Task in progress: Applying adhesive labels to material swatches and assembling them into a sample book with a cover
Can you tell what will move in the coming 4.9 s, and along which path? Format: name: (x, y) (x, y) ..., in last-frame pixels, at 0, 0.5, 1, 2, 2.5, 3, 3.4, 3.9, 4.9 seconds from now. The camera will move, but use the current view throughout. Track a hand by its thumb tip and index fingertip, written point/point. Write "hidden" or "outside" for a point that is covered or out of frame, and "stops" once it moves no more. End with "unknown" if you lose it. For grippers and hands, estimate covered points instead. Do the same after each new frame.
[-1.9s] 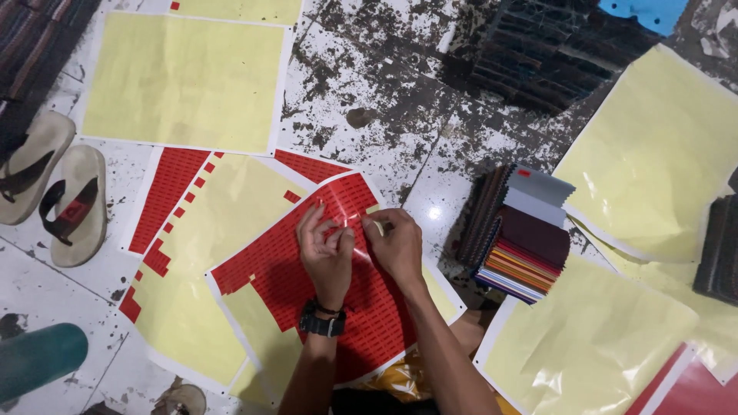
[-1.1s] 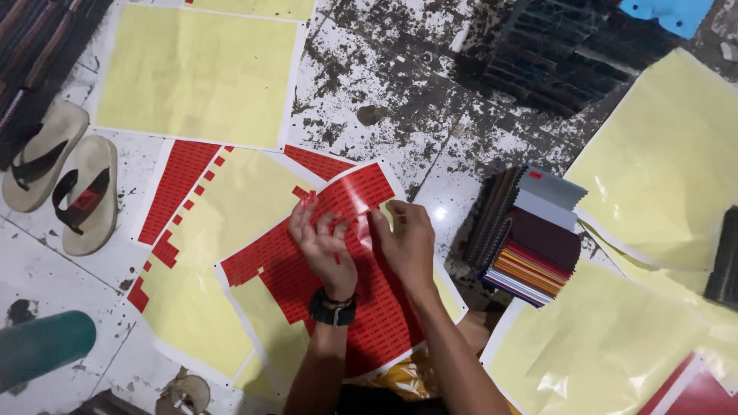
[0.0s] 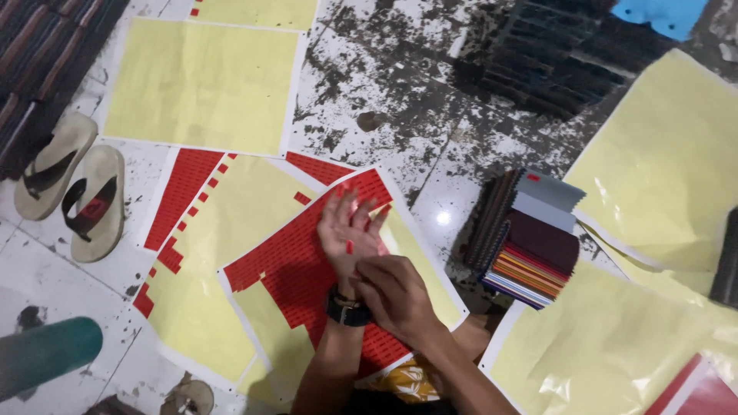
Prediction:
multicolored fabric swatch set with blue cover: (537, 240) (487, 238) (489, 240) (479, 240) (480, 241) (483, 243) stops
left hand: (326, 212)/(336, 185) (475, 233)/(496, 247) (487, 198)/(488, 183) (474, 193)/(472, 180) (479, 192)/(484, 168) (477, 195)/(482, 179) (478, 200)/(484, 193) stops
right hand: (358, 285)/(360, 267) (505, 264)/(504, 253) (530, 196)/(538, 168) (505, 190)/(510, 156) (505, 196)/(510, 166) (519, 189)/(518, 183) (513, 212)/(516, 175) (512, 203)/(521, 172) (519, 186)/(520, 171)

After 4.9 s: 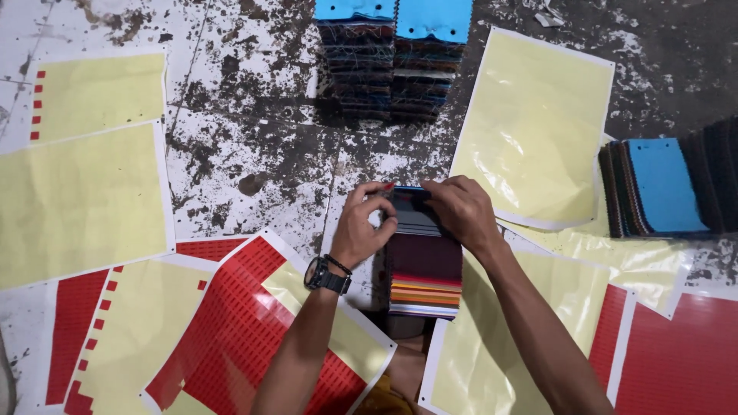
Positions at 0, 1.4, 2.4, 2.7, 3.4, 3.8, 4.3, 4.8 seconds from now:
small red adhesive label: hidden hidden hidden (389, 181) (404, 198) (402, 198) hidden hidden
left hand: (393, 219)/(395, 215) (378, 207)/(380, 196) (401, 199)/(397, 177) (381, 198)/(385, 171) (380, 205)/(389, 174) (377, 201)/(391, 199) (380, 205)/(393, 199) (365, 206)/(378, 175)
right hand: (430, 194)/(423, 182) (410, 198)/(408, 197) (422, 195)/(427, 197) (428, 226)/(426, 215) (419, 205)/(414, 204) (408, 201)/(410, 202) (422, 202)/(422, 197) (424, 221)/(428, 218)

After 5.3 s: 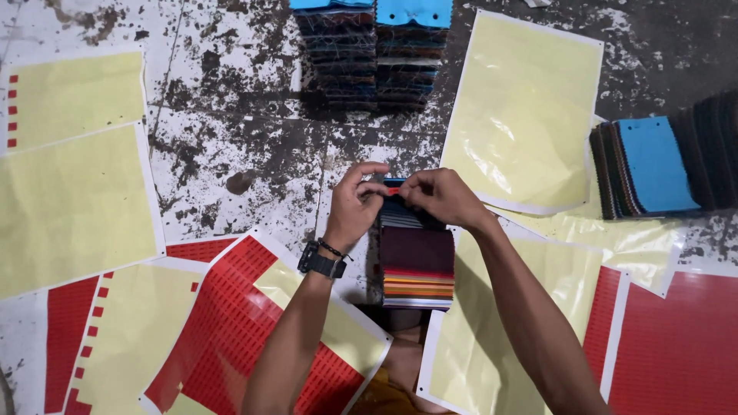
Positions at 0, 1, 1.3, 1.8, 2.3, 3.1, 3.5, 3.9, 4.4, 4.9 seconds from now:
small red adhesive label: hidden hidden hidden hidden hidden hidden hidden (385, 210) (397, 197) (400, 195)
left hand: (374, 198)/(389, 168) (378, 195)/(390, 190) (360, 198)/(380, 175) (381, 202)/(394, 170) (381, 200)/(402, 172) (379, 195)/(391, 194) (366, 198)/(386, 182) (394, 176)/(407, 164) (364, 173)/(368, 164) (380, 194)/(392, 194)
right hand: (408, 197)/(403, 197) (418, 193)/(419, 184) (419, 197)/(423, 197) (410, 203)/(405, 202) (408, 200)/(405, 198) (414, 197)/(415, 180) (416, 211)/(425, 204) (397, 216)/(390, 207) (408, 202)/(405, 201) (409, 198)/(404, 195)

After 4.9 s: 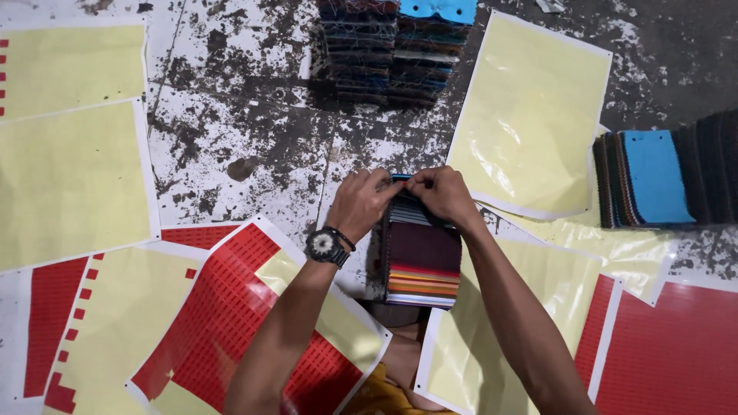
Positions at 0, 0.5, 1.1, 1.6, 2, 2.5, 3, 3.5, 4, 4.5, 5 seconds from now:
left hand: (384, 184)/(395, 184) (376, 194)/(390, 188) (400, 154)/(411, 144) (397, 133)/(418, 136) (406, 147)/(412, 142) (408, 147)/(414, 142) (372, 137)/(374, 128) (373, 137)/(377, 129) (374, 138)/(376, 129) (388, 130)/(396, 126) (381, 132)/(385, 123)
right hand: (412, 190)/(407, 187) (418, 184)/(421, 184) (411, 203)/(406, 195) (407, 205)/(401, 197) (408, 205)/(405, 199) (403, 206)/(402, 201) (405, 207)/(402, 199) (406, 202)/(400, 199) (407, 200)/(402, 199) (405, 202)/(397, 192) (406, 204)/(403, 193)

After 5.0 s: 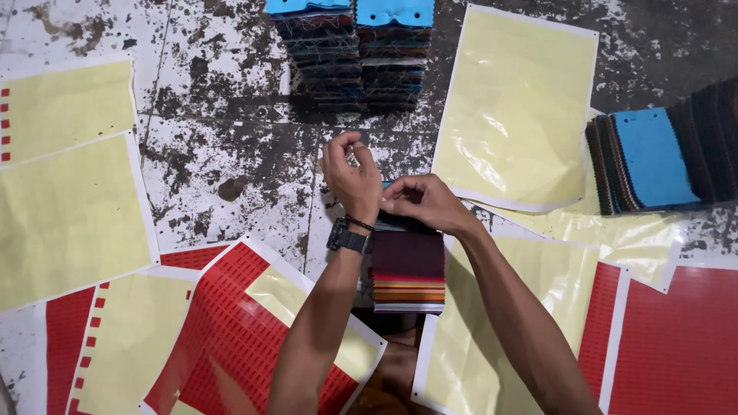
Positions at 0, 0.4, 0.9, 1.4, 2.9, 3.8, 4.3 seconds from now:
left hand: (356, 145)/(359, 135) (351, 149)/(354, 143) (379, 187)/(377, 181) (363, 180)/(363, 168) (361, 194)/(375, 188) (381, 200)/(383, 185) (389, 222)/(391, 184)
right hand: (387, 212)/(384, 202) (391, 199)/(389, 199) (397, 187)/(392, 182) (396, 185)/(394, 186) (409, 192)/(416, 197) (404, 245)/(382, 180) (414, 202)/(396, 174)

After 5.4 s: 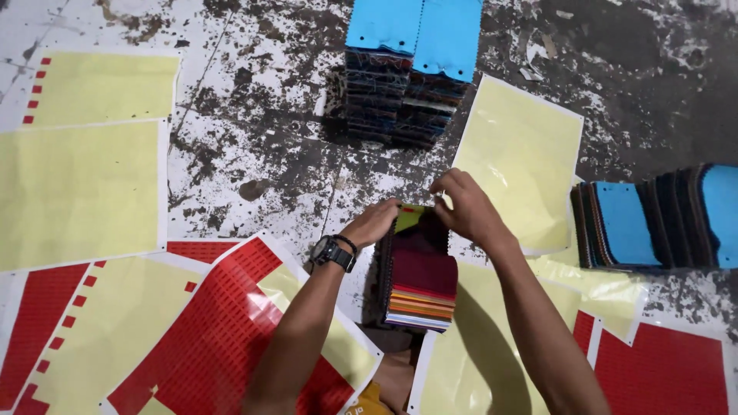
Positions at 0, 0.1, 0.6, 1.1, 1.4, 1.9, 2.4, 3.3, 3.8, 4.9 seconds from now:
multicolored fabric swatch set with blue cover: (421, 267) (422, 269) (421, 269) (414, 284) (403, 294) (407, 303) (419, 295) (422, 254) (425, 267) (426, 274)
left hand: (398, 206)/(400, 202) (408, 221)/(403, 205) (414, 231)/(418, 215) (398, 257)/(420, 244) (397, 288)/(410, 267) (397, 303)/(407, 272) (409, 290)/(418, 265) (411, 206)/(400, 183) (426, 213)/(415, 195) (430, 238)/(427, 209)
right hand: (437, 206)/(435, 192) (439, 209)/(431, 194) (442, 244)/(440, 228) (385, 362)/(379, 352) (386, 326)/(375, 317) (397, 339)/(393, 329) (414, 323)/(408, 300) (451, 248)/(454, 237) (439, 240)/(461, 215) (438, 258)/(450, 233)

